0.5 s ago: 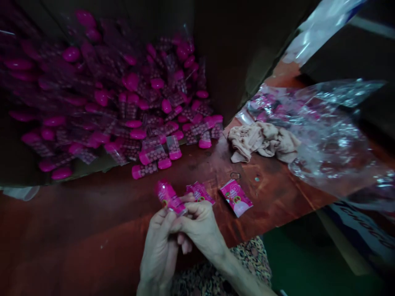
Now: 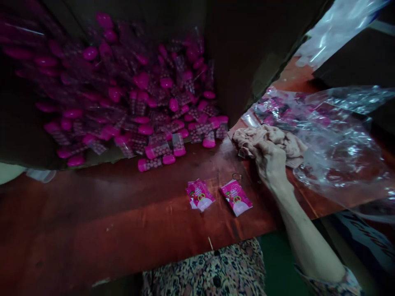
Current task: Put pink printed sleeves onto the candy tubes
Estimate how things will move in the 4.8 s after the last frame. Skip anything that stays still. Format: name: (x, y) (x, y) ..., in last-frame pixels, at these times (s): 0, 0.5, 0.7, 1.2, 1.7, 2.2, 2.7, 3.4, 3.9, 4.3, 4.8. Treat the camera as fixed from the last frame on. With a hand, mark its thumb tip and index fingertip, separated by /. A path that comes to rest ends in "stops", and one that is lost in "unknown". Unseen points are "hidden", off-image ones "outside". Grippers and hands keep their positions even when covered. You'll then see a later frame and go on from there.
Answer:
pink printed sleeve: (202, 195) (196, 191) (195, 191) (196, 190) (212, 182) (170, 195) (132, 189) (144, 180) (169, 177) (192, 179) (195, 177)
clear candy tube with pink cap: (158, 150) (158, 150) (158, 150) (158, 150) (158, 150) (158, 150) (158, 150) (172, 187) (196, 194) (213, 196) (216, 200)
right hand: (251, 140)/(251, 153) (200, 198)/(200, 202) (203, 198)/(198, 195) (212, 191)/(208, 192) (223, 186)/(222, 185) (180, 194)/(181, 210) (165, 151)/(157, 145) (169, 193)/(176, 186) (196, 200)/(202, 196) (210, 204)/(219, 198) (212, 208)/(220, 201)

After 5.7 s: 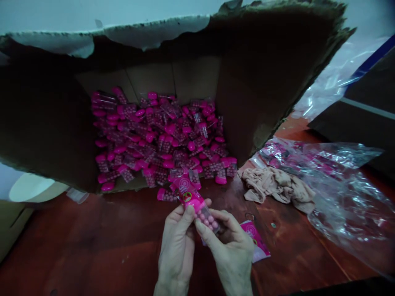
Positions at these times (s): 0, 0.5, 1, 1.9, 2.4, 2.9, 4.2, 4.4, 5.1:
pink printed sleeve: (187, 192) (178, 195) (177, 199) (179, 203) (177, 205) (179, 208) (164, 213) (164, 215) (166, 217)
clear candy tube with pink cap: (206, 215) (199, 216) (198, 219) (190, 229) (188, 230) (188, 232) (181, 233) (180, 232) (184, 231)
left hand: (196, 202)/(200, 201) (190, 206)/(192, 201) (188, 210)/(191, 203) (182, 213)/(189, 210) (175, 215)/(186, 212) (179, 218)/(185, 215) (168, 222)/(174, 215) (171, 222)/(173, 217) (169, 222)/(169, 215)
right hand: (200, 222)/(206, 214) (194, 224)/(199, 215) (193, 229)/(198, 219) (191, 236)/(194, 230) (191, 237)/(193, 229) (188, 242)/(192, 231) (183, 239)/(184, 228) (184, 238)/(180, 229) (178, 236)/(179, 220)

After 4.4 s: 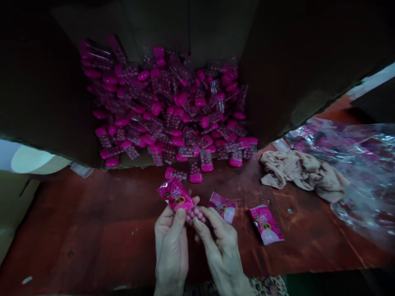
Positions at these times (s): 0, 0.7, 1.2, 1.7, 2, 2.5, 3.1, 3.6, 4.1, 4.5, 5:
pink printed sleeve: (176, 196) (179, 198) (179, 205) (173, 207) (171, 199) (173, 198) (191, 200) (184, 201) (177, 198) (185, 199) (188, 196)
clear candy tube with pink cap: (193, 213) (198, 213) (199, 217) (197, 214) (199, 209) (204, 203) (204, 203) (204, 202) (213, 200) (208, 205) (209, 207)
left hand: (184, 204)/(186, 199) (182, 204)/(182, 196) (164, 197)/(162, 202) (157, 202)/(156, 209) (159, 197)/(154, 200) (161, 192)/(158, 196) (178, 199)/(177, 199) (174, 195)/(170, 199) (166, 194)/(162, 199) (176, 193)/(173, 199) (193, 195)/(191, 194)
right hand: (198, 220)/(193, 211) (192, 219)/(193, 202) (195, 219)/(190, 207) (198, 217)/(192, 202) (201, 211)/(196, 199) (208, 200)/(206, 189) (194, 210)/(194, 212) (200, 210)/(209, 216) (209, 199)/(213, 203) (205, 203)/(208, 209) (207, 204)/(210, 208)

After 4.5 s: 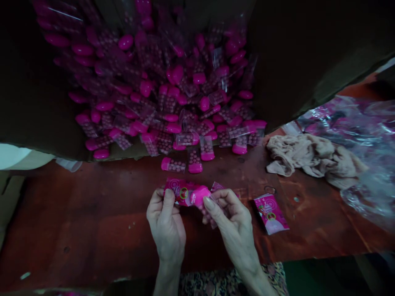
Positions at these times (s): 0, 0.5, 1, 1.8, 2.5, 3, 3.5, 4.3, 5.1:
pink printed sleeve: (183, 193) (186, 190) (216, 192) (209, 193) (198, 209) (131, 240) hidden hidden hidden
clear candy tube with pink cap: (209, 200) (210, 202) (237, 210) (229, 220) (205, 216) (135, 241) hidden hidden hidden
pink printed sleeve: (218, 188) (218, 188) (218, 188) (218, 188) (218, 188) (218, 188) (219, 195) (201, 203) (178, 188)
clear candy tube with pink cap: (207, 148) (207, 148) (207, 148) (207, 148) (207, 148) (207, 148) (207, 148) (207, 148) (211, 167)
left hand: (172, 188)/(168, 194) (192, 189)/(189, 187) (233, 213)/(230, 195) (223, 207)/(223, 207) (217, 229)/(212, 232) (148, 244)/(155, 240) unknown
right hand: (205, 198)/(208, 202) (207, 199)/(210, 201) (233, 214)/(236, 213) (238, 232)/(227, 215) (213, 230)/(219, 222) (196, 230)/(199, 217) (234, 206)/(226, 201) (224, 206)/(218, 225) (209, 166)/(211, 156)

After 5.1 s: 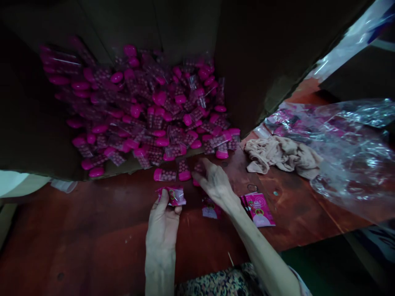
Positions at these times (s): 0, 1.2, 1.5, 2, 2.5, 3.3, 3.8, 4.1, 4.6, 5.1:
pink printed sleeve: (172, 197) (182, 199) (181, 198) (178, 196) (181, 195) (213, 178) (208, 184) (206, 186) (198, 185) (196, 188)
clear candy tube with pink cap: (199, 173) (211, 181) (208, 188) (211, 188) (204, 203) (222, 206) (212, 210) (215, 208) (206, 213) (202, 216)
left hand: (166, 189)/(165, 191) (170, 188)/(172, 195) (171, 188)/(172, 195) (167, 189)/(168, 196) (172, 189)/(171, 193) (205, 188)/(217, 183) (200, 194)/(208, 192) (208, 197)/(210, 191) (200, 199)/(202, 192) (192, 204)/(202, 198)
right hand: (196, 172)/(198, 163) (216, 181)/(204, 169) (214, 185)/(205, 176) (206, 193)/(217, 189) (198, 207)/(205, 203) (212, 208)/(211, 204) (211, 220)/(204, 204) (212, 212)/(203, 206) (205, 223)/(198, 203) (209, 229)/(199, 236)

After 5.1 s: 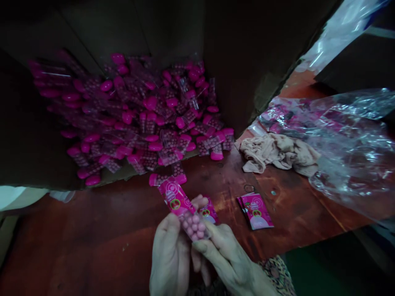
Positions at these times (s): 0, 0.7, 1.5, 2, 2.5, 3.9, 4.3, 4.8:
pink printed sleeve: (176, 197) (169, 204) (168, 213) hidden hidden hidden hidden hidden
clear candy tube with pink cap: (191, 223) (190, 227) (174, 217) hidden hidden hidden hidden hidden
pink printed sleeve: (207, 211) (207, 211) (207, 211) (207, 211) (201, 212) (187, 211) (172, 202) (171, 203)
clear candy tube with pink cap: (217, 151) (217, 151) (217, 151) (217, 151) (217, 151) (217, 151) (213, 151) (203, 175)
left hand: (179, 211)/(192, 204) (174, 214)/(181, 204) (177, 220)/(185, 214) unknown
right hand: (197, 236)/(189, 243) (194, 236)/(182, 245) (176, 232)/(187, 249) (249, 164)/(251, 159) (205, 206)/(206, 210) (198, 209)/(198, 223) (218, 152)/(204, 141) (205, 186)/(195, 179)

